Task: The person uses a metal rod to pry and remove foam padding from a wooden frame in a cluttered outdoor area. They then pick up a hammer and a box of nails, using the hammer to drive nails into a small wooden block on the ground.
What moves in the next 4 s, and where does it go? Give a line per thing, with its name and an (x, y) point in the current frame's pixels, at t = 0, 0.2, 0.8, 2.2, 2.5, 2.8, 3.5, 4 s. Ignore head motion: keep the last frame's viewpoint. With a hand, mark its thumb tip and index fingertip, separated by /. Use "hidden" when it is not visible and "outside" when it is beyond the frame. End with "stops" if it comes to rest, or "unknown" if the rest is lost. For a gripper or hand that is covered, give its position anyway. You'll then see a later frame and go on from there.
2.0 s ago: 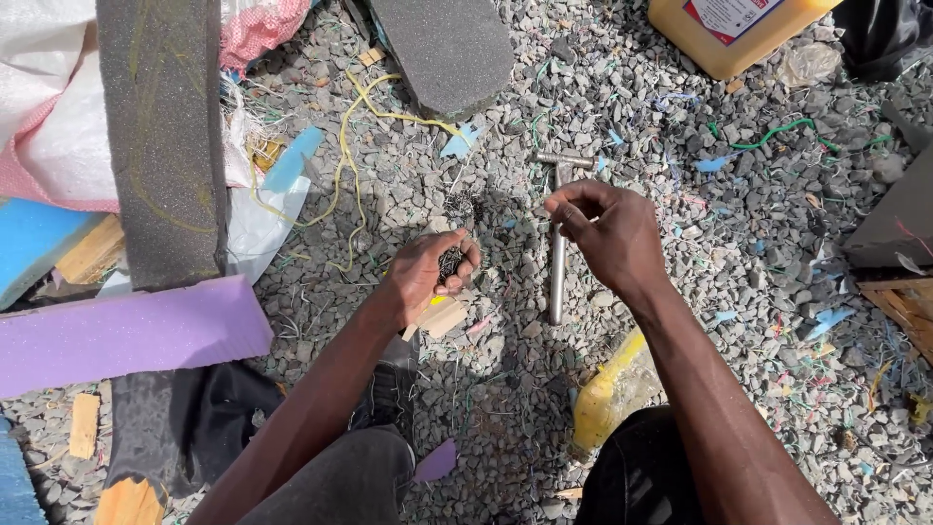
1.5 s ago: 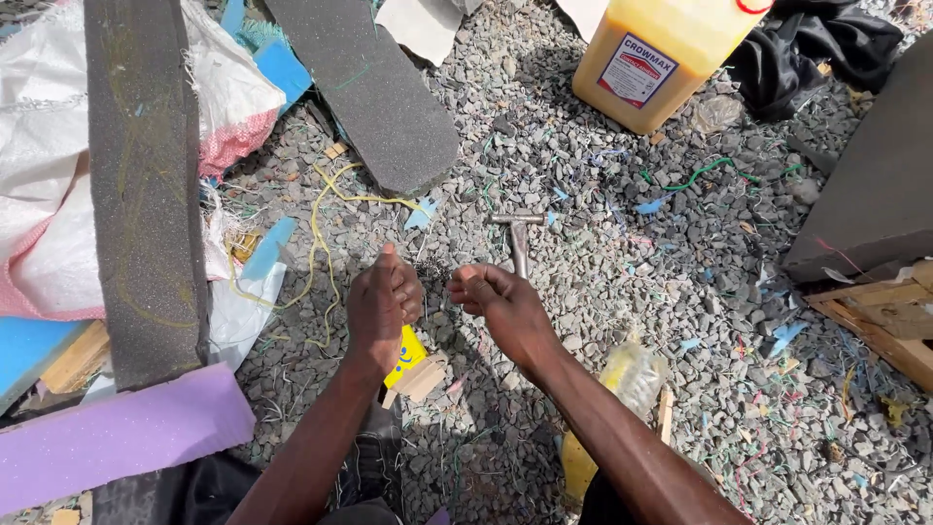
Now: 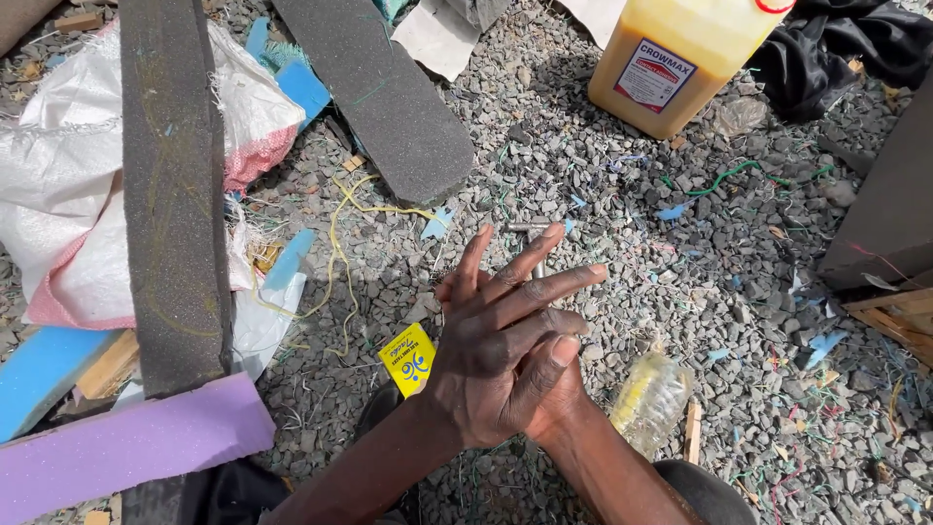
small yellow cardboard nail box: (410, 360) (410, 360) (425, 361) (480, 360) (481, 361) (483, 362) (473, 357) (476, 350)
left hand: (557, 347)/(597, 293) (491, 306)/(537, 259) (415, 408)/(436, 334) (488, 402)/(469, 312) (492, 402)/(473, 321) (495, 396)/(470, 321) (485, 374)/(453, 308) (481, 395)/(448, 315)
right hand: (490, 332)/(483, 263) (498, 315)/(498, 274) (508, 272)/(513, 299) (510, 260)/(507, 325) (504, 262)/(501, 332) (504, 270)/(489, 349) (449, 312)/(434, 372) (513, 253)/(509, 271)

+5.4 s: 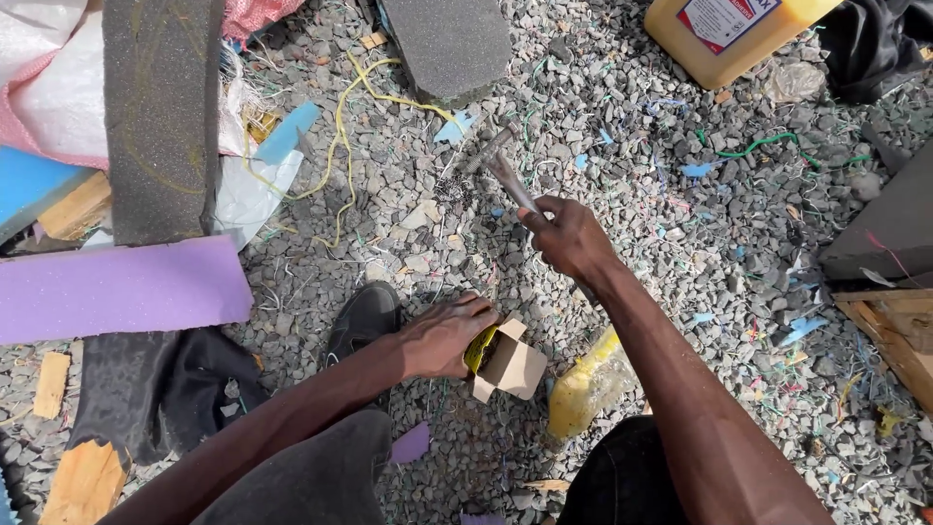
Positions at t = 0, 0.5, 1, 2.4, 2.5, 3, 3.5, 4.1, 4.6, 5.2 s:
metal hammer: (525, 200) (511, 199) (491, 202) (417, 234) (415, 236) (443, 208) (478, 206) (493, 212) (503, 206) (473, 224)
cluster of small dark nails: (458, 188) (458, 188) (458, 188) hidden hidden hidden (373, 240) (367, 244) (369, 246) (381, 243)
left hand: (459, 369)/(494, 317) (461, 380)/(487, 316) (418, 249)/(406, 235) (371, 199)/(377, 229) (375, 203)/(373, 231) (372, 199)/(382, 227) (372, 204)/(389, 229) (369, 210)/(384, 234) (370, 212)/(385, 236) (372, 202)/(412, 225)
right hand: (527, 217)/(522, 221) (519, 218)/(509, 222) (500, 225)/(500, 235) (450, 263)/(449, 249) (456, 273)/(457, 257) (464, 236)/(471, 231) (490, 228)/(493, 247) (514, 231)/(515, 244) (520, 228)/(523, 242) (511, 242)/(503, 238)

